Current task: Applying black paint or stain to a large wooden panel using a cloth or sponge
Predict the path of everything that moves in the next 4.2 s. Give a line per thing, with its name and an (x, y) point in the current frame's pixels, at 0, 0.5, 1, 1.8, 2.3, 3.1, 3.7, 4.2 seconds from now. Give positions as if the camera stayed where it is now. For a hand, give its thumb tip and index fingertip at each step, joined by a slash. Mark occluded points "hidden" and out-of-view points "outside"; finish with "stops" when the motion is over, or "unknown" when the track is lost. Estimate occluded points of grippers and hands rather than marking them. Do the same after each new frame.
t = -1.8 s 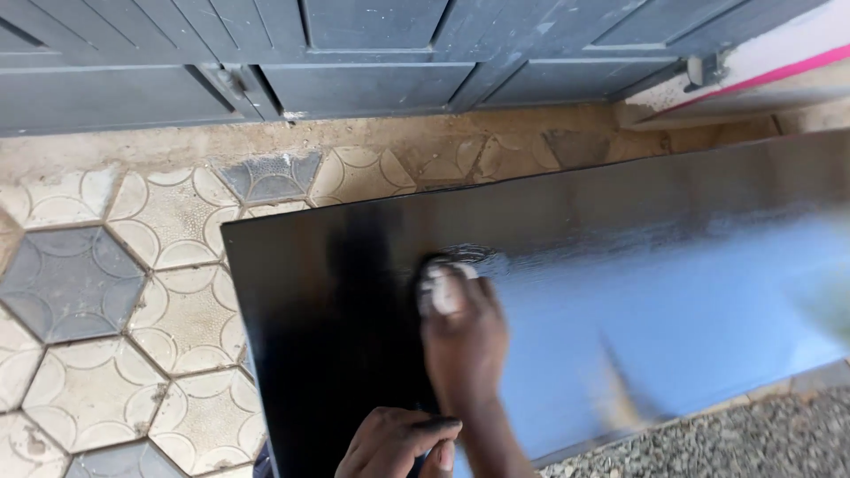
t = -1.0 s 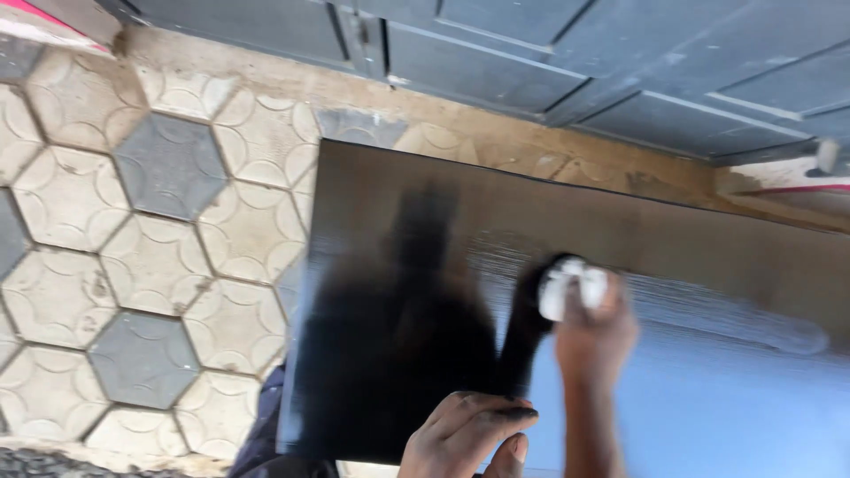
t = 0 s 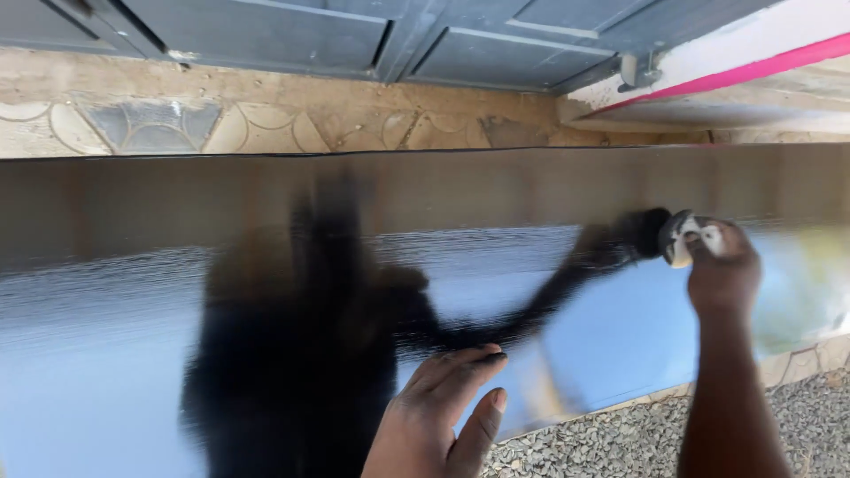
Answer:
white cloth pad stained with black paint: (688, 239) (379, 239) (189, 227) (437, 185) outside outside outside (307, 418)
left hand: (499, 397)/(503, 357) (290, 437)/(320, 398) (8, 429)/(92, 379) (256, 357)/(293, 319) outside outside outside outside
right hand: (690, 236)/(702, 227) (383, 228)/(401, 207) (181, 241)/(190, 215) (436, 165)/(455, 168) outside outside outside (306, 418)/(307, 426)

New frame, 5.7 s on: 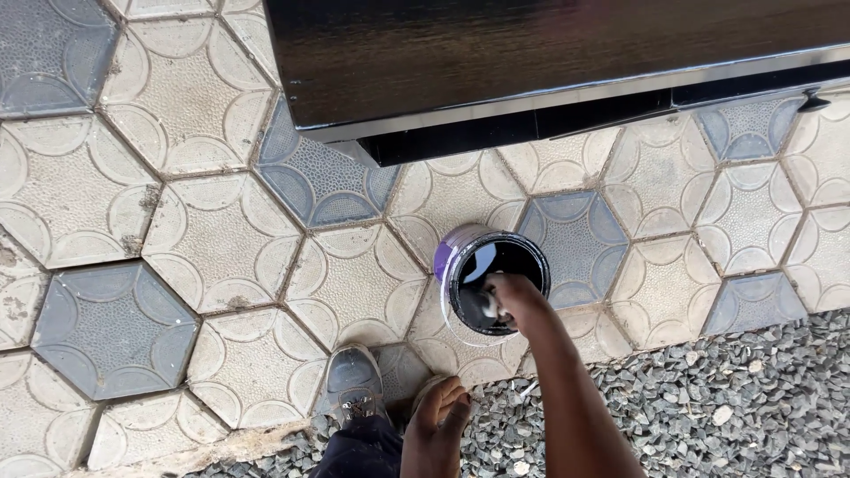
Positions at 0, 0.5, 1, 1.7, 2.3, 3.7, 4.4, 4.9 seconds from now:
white cloth pad stained with black paint: (489, 304) (480, 317) (513, 310) (711, 248) outside outside outside (88, 149)
purple can of black paint: (493, 280) (493, 280) (500, 280) (722, 217) (783, 194) stops
left hand: (463, 399)/(458, 379) (436, 366)/(430, 345) (474, 329)/(478, 313) (695, 260)/(689, 248) (803, 255)/(780, 262) outside outside outside
right hand: (490, 282)/(483, 295) (497, 294)/(484, 296) (525, 292)/(533, 301) (719, 267)/(716, 255) outside outside outside (54, 184)/(78, 56)

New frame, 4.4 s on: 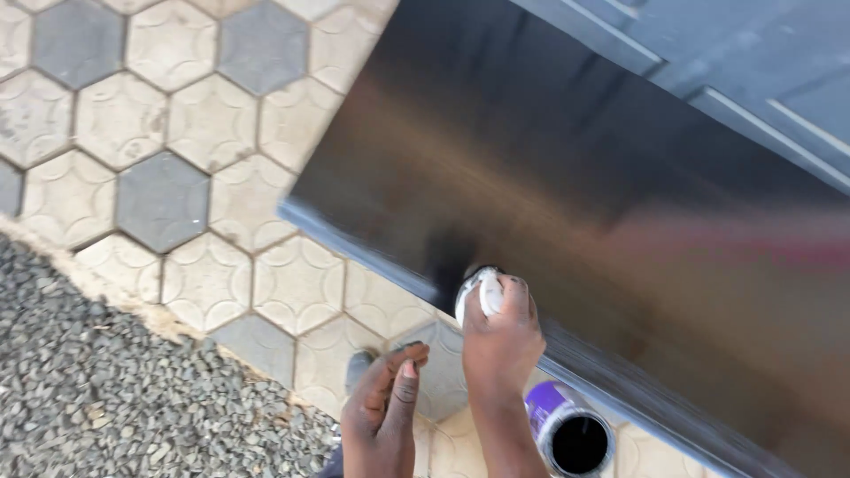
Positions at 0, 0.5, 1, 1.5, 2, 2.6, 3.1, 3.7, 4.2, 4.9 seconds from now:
white cloth pad stained with black paint: (479, 293) (216, 172) (540, 461) (566, 416) (566, 415) (564, 425) (563, 431) (559, 438) (573, 467) outside
left hand: (410, 364)/(426, 351) (178, 332)/(213, 308) (470, 455)/(480, 446) outside outside outside/(558, 477) outside outside outside outside
right hand: (482, 291)/(494, 285) (206, 175)/(230, 157) (548, 466)/(554, 451) (563, 416)/(573, 410) (568, 420)/(573, 408) (564, 420)/(561, 422) (574, 433)/(569, 431) (574, 426)/(566, 432) (594, 456)/(572, 460) outside

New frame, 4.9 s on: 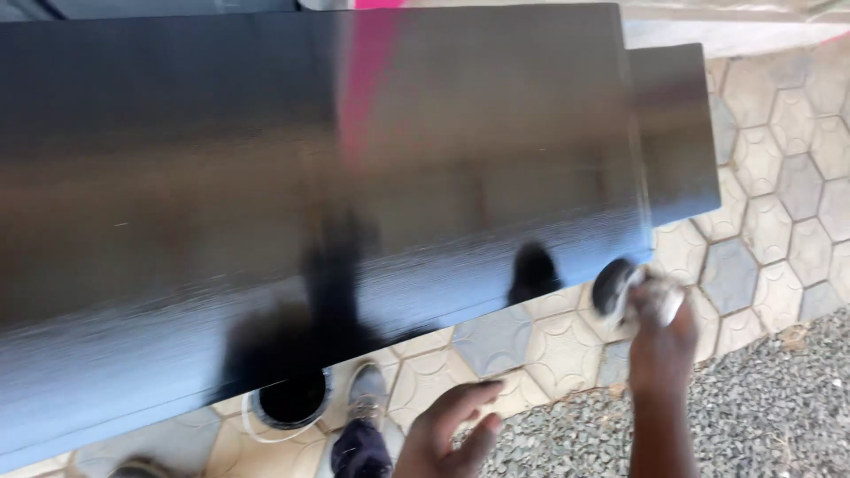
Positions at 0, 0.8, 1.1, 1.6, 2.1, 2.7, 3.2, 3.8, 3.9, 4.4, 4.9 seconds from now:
white cloth pad stained with black paint: (632, 293) (493, 261) (262, 314) outside outside (295, 431) (312, 360) (309, 383) (310, 380) (322, 386) (304, 409)
left hand: (492, 419)/(499, 387) (435, 421)/(440, 384) outside/(174, 433) outside outside outside (281, 477)/(289, 450) (268, 477)/(279, 458) stops
right hand: (634, 297)/(626, 297) (496, 252)/(507, 246) (261, 310)/(276, 296) outside outside (287, 439)/(310, 405) (318, 364)/(315, 356) (298, 380)/(312, 380) (305, 377)/(310, 375) (330, 376)/(323, 381) (308, 391)/(311, 394)

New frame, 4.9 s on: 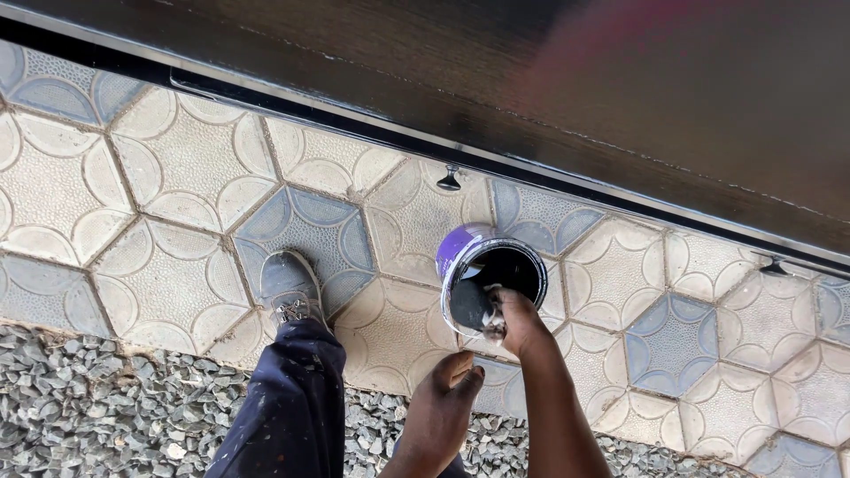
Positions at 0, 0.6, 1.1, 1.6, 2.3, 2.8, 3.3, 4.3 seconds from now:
white cloth pad stained with black paint: (475, 308) (481, 303) (481, 304) (474, 296) outside outside outside outside
left hand: (479, 369)/(473, 353) (476, 363)/(471, 349) (471, 363)/(469, 350) (460, 351)/(462, 343) (717, 443)/(716, 434) outside outside unknown
right hand: (487, 291)/(491, 296) (485, 281)/(486, 292) (493, 279)/(491, 286) (485, 302)/(478, 293) outside outside outside unknown

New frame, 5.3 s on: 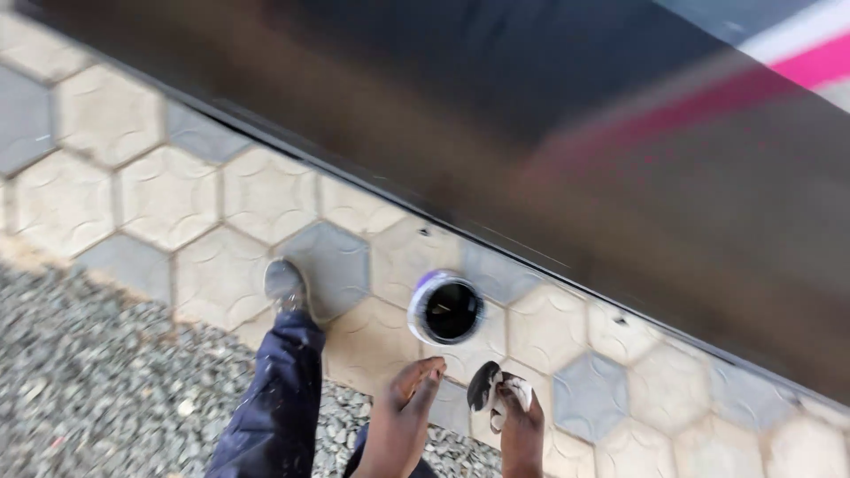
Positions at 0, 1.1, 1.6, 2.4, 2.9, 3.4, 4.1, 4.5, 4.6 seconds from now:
white cloth pad stained with black paint: (497, 392) outside (769, 262) outside outside (428, 321) (448, 304) stops
left hand: (434, 371)/(445, 363) outside (756, 303)/(729, 279) (107, 24)/(128, 10) (54, 146)/(83, 136) (355, 331)/(366, 325) (417, 363)/(419, 355) stops
right hand: (504, 389)/(502, 383) outside (778, 256)/(787, 260) outside outside (423, 320)/(434, 316) (451, 309)/(454, 303) (444, 309)/(444, 306) (443, 307)/(444, 309)

